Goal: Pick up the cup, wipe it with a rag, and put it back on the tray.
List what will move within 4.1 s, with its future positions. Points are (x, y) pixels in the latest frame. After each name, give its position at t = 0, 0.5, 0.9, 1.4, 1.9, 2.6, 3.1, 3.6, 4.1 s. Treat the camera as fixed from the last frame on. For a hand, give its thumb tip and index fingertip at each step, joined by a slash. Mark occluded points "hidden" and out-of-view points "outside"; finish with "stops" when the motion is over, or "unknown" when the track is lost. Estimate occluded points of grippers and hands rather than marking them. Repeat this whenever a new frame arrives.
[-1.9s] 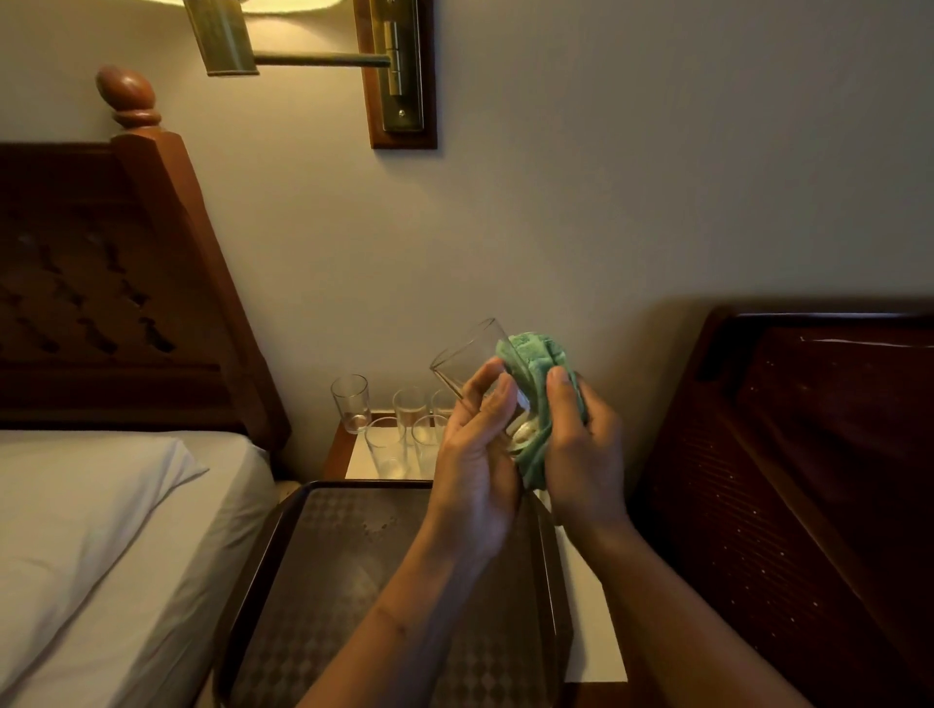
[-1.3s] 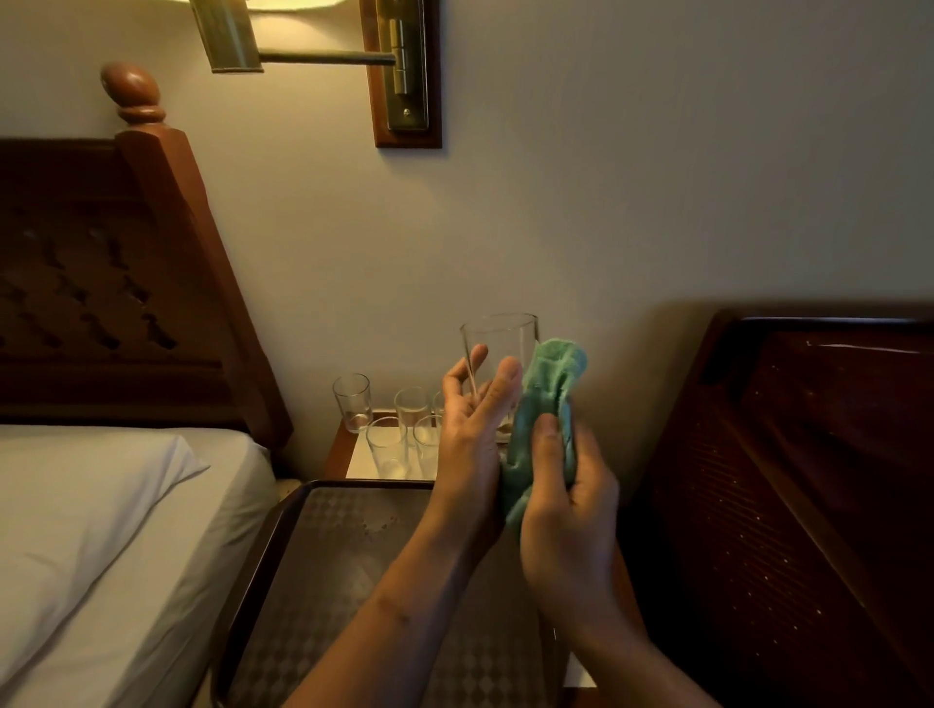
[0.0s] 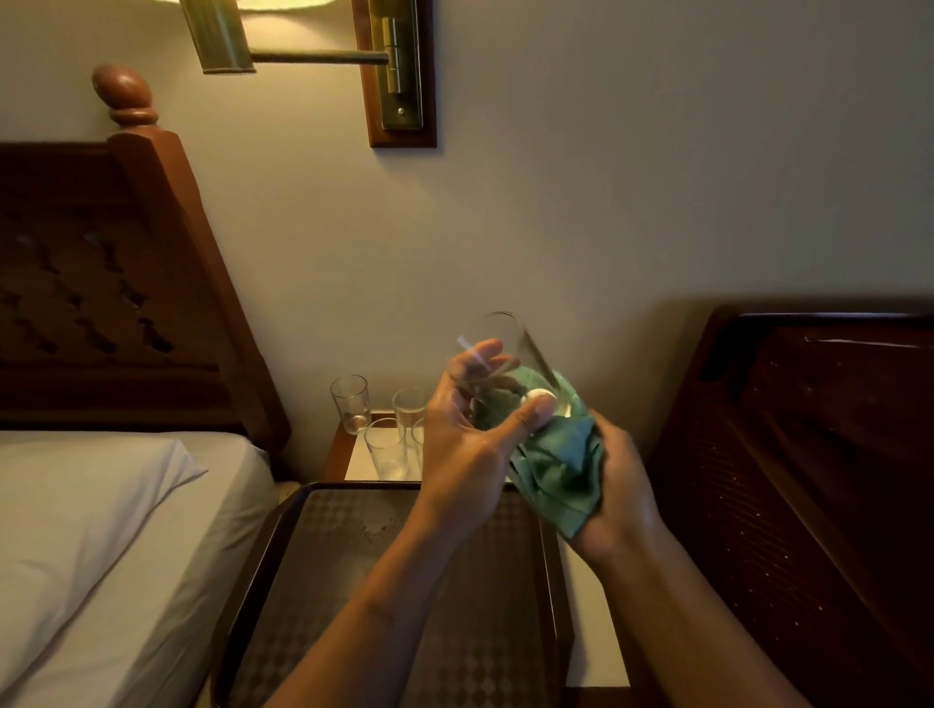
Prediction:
green cleaning rag: (555, 453) (560, 392) (508, 462) (465, 504) (469, 514) (469, 514) (470, 514) (493, 465) (515, 449)
clear drinking glass: (514, 372) (483, 388) (442, 395) (319, 425) (331, 440) stops
clear drinking glass: (352, 403) (352, 403) (352, 403) (352, 403) (352, 403) (352, 403) (353, 399) (384, 394) (471, 459)
left hand: (548, 405)/(502, 353) (528, 390)/(515, 380) (482, 421)/(434, 368) (349, 438)/(314, 400) (355, 459)/(325, 423) (359, 390)/(329, 376) (369, 401)/(337, 380) (378, 378)/(360, 366) (451, 405)/(484, 406)
right hand: (571, 403)/(518, 394) (600, 369)/(560, 358) (510, 408)/(475, 412) (447, 517)/(452, 481) (440, 531)/(451, 494) (440, 531)/(451, 496) (440, 532)/(450, 494) (505, 470)/(510, 445) (508, 453)/(513, 421)

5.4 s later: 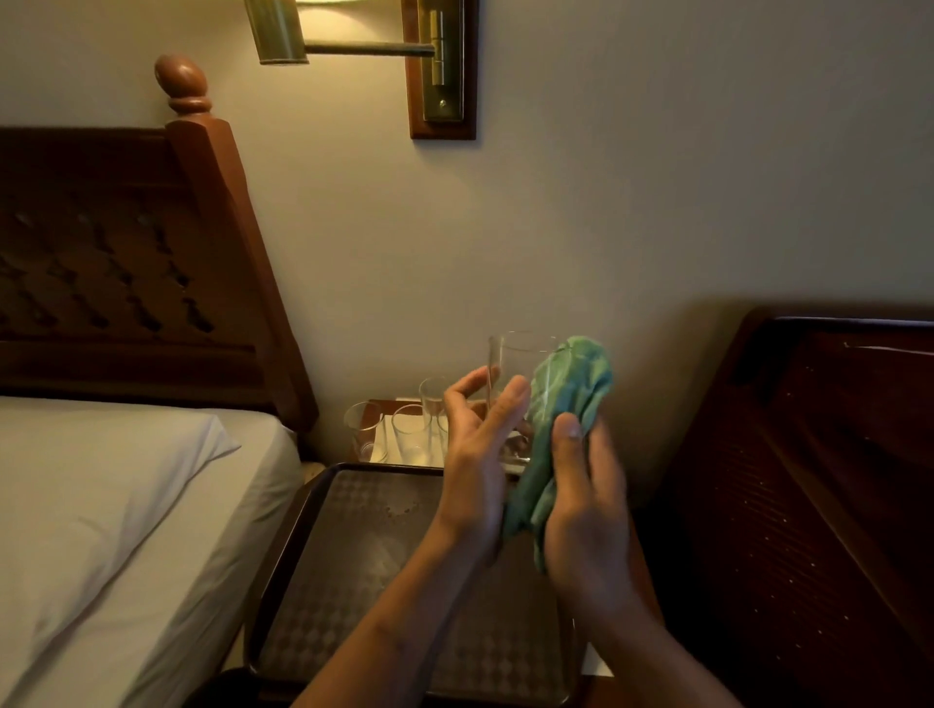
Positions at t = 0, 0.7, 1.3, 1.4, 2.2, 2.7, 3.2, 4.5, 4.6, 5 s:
green cleaning rag: (562, 423) (561, 425) (530, 434) (530, 434) (531, 442) (521, 426) (496, 444) (560, 397) (566, 403) (576, 377)
clear drinking glass: (522, 397) (517, 425) (525, 430) (524, 427) (516, 435) (518, 426) (496, 436) (549, 441) (544, 440) (562, 409)
left hand: (537, 396)/(515, 377) (514, 449)/(504, 389) (536, 462)/(528, 393) (539, 452)/(527, 391) (521, 451)/(514, 404) (524, 452)/(509, 393) (504, 396)/(516, 431) (533, 413)/(562, 420) (529, 405)/(577, 422) (556, 453)/(546, 412)
right hand: (564, 420)/(554, 382) (553, 413)/(588, 364) (547, 437)/(524, 416) (552, 422)/(514, 417) (546, 424)/(515, 423) (541, 411)/(535, 413) (527, 450)/(514, 418) (602, 337)/(581, 396) (606, 339)/(577, 406) (599, 312)/(586, 373)

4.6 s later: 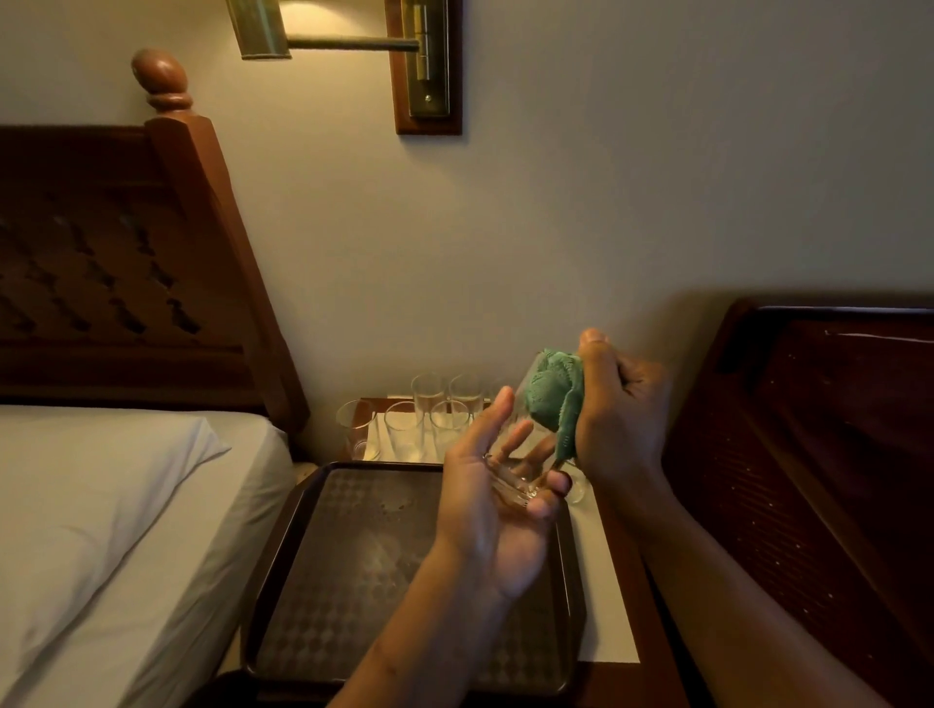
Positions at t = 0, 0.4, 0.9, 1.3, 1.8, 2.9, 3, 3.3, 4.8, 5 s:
green cleaning rag: (558, 394) (567, 369) (575, 361) (568, 354) (576, 350) (599, 333) (557, 382) (539, 376) (567, 440) (567, 436)
clear drinking glass: (537, 431) (554, 400) (550, 389) (553, 385) (551, 381) (496, 413) (494, 400) (498, 402) (509, 392) (514, 404)
left hand: (521, 397)/(569, 413) (550, 443)/(538, 404) (504, 404)/(575, 431) (546, 424)/(533, 386) (518, 406)/(581, 430) (517, 409)/(498, 373) (529, 387)/(489, 360) (548, 390)/(501, 362) (543, 408)/(488, 357) (552, 427)/(489, 377)
right hand: (596, 330)/(569, 397) (589, 304)/(576, 364) (604, 294)/(583, 356) (592, 280)/(581, 348) (602, 274)/(582, 344) (630, 296)/(611, 309) (578, 358)/(557, 355) (566, 368)/(518, 371) (572, 396)/(520, 379) (590, 405)/(537, 389)

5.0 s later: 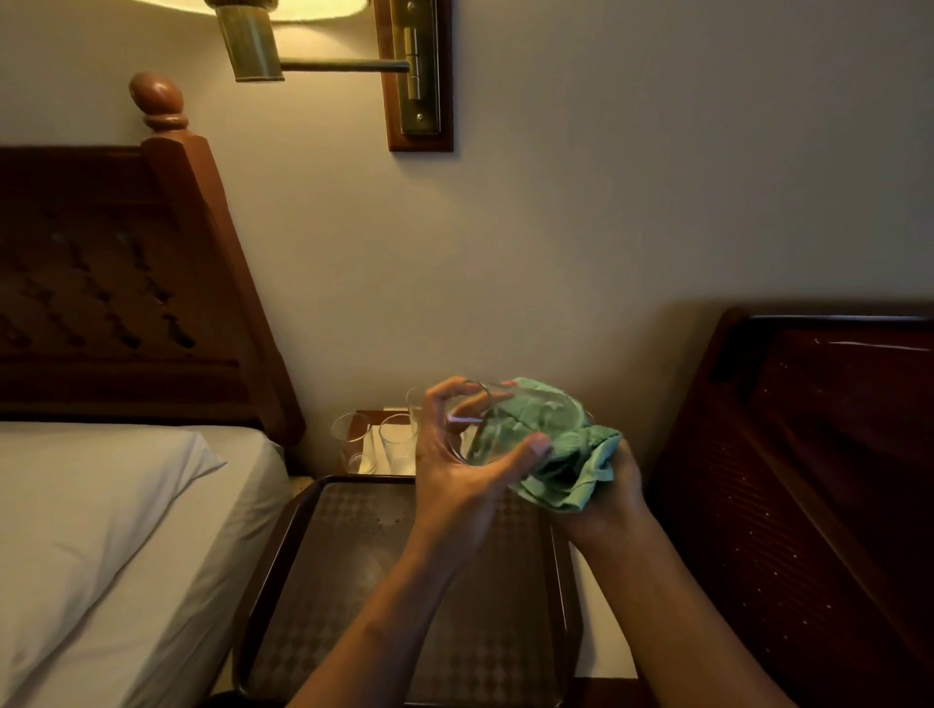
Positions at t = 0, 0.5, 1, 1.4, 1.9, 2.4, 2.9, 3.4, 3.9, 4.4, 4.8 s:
green cleaning rag: (558, 448) (560, 418) (549, 437) (530, 430) (536, 434) (540, 430) (558, 407) (575, 391) (579, 394) (580, 385) (572, 394)
clear drinking glass: (504, 418) (493, 410) (492, 389) (497, 394) (502, 408) (496, 402) (524, 407) (541, 395) (544, 397) (538, 390) (533, 383)
left hand: (541, 440)/(479, 390) (523, 418)/(474, 383) (516, 396)/(469, 364) (513, 366)/(533, 377) (511, 373)/(508, 381) (476, 362)/(492, 359) (519, 373)/(517, 360) (513, 364)/(543, 362) (512, 366)/(548, 364) (525, 376)/(545, 372) (514, 372)/(544, 372)
right hand: (580, 417)/(526, 402) (591, 366)/(544, 377) (578, 396)/(547, 392) (543, 398)/(524, 377) (530, 412)/(522, 390) (548, 402)/(528, 372) (573, 383)/(568, 337) (585, 363)/(584, 319) (597, 361)/(575, 338) (600, 346)/(570, 329) (584, 369)/(571, 331)

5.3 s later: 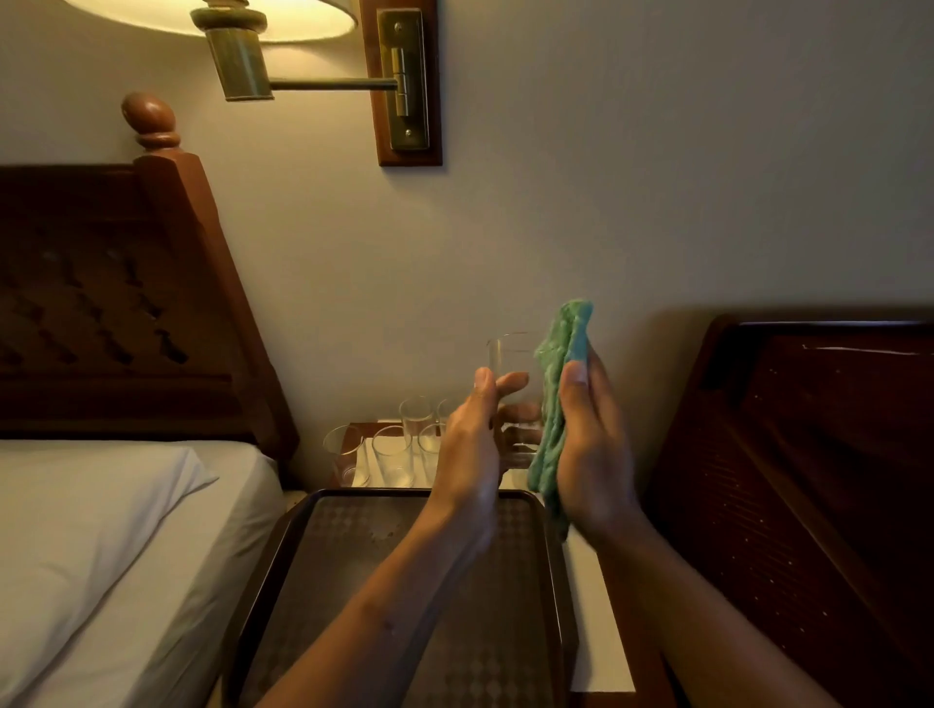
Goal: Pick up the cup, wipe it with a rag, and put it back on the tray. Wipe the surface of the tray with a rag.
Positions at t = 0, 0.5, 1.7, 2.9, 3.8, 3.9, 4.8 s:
green cleaning rag: (558, 401) (543, 406) (404, 474) (429, 530) (366, 524) (353, 540) (312, 628)
clear drinking glass: (517, 397) (511, 393) (356, 368) (381, 419) stops
left hand: (488, 371)/(536, 380) (483, 360)/(532, 382) (373, 367)/(340, 342) (333, 395)/(338, 367) (281, 528)/(288, 535) stops
right hand: (571, 365)/(557, 327) (552, 392)/(554, 338) (413, 495)/(411, 462) (386, 545)/(384, 511) (337, 532)/(335, 503) (310, 555)/(312, 523) (279, 685)/(258, 646)

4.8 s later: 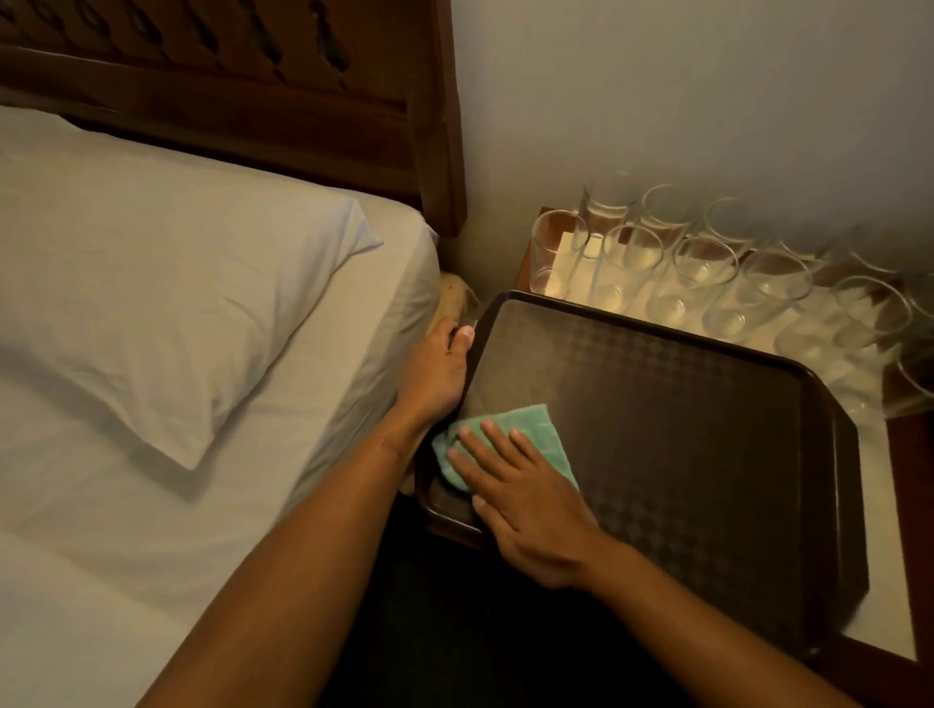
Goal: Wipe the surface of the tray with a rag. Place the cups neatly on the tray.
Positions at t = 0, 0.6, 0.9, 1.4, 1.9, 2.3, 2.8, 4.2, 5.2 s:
green cleaning rag: (508, 450) (561, 476) (670, 435) (697, 416) (676, 505) (728, 487) (677, 468) outside outside
clear drinking glass: (846, 321) (846, 321) (846, 321) (846, 321) (846, 321) (846, 321) (846, 321) (846, 321) outside
clear drinking glass: (897, 384) (897, 384) (897, 384) (897, 384) (897, 384) (897, 384) (897, 384) (897, 384) outside
left hand: (465, 324)/(470, 336) (473, 326)/(463, 333) (533, 359)/(516, 311) (601, 422)/(588, 373) (592, 413)/(591, 369) (612, 423)/(595, 371) (612, 428)/(600, 371) (852, 361)/(866, 303) outside
right hand: (476, 498)/(448, 446) (546, 521)/(509, 475) (625, 445)/(620, 394) (660, 422)/(654, 374) (660, 556)/(633, 490) (692, 500)/(709, 447) (646, 500)/(640, 444) outside (901, 344)/outside

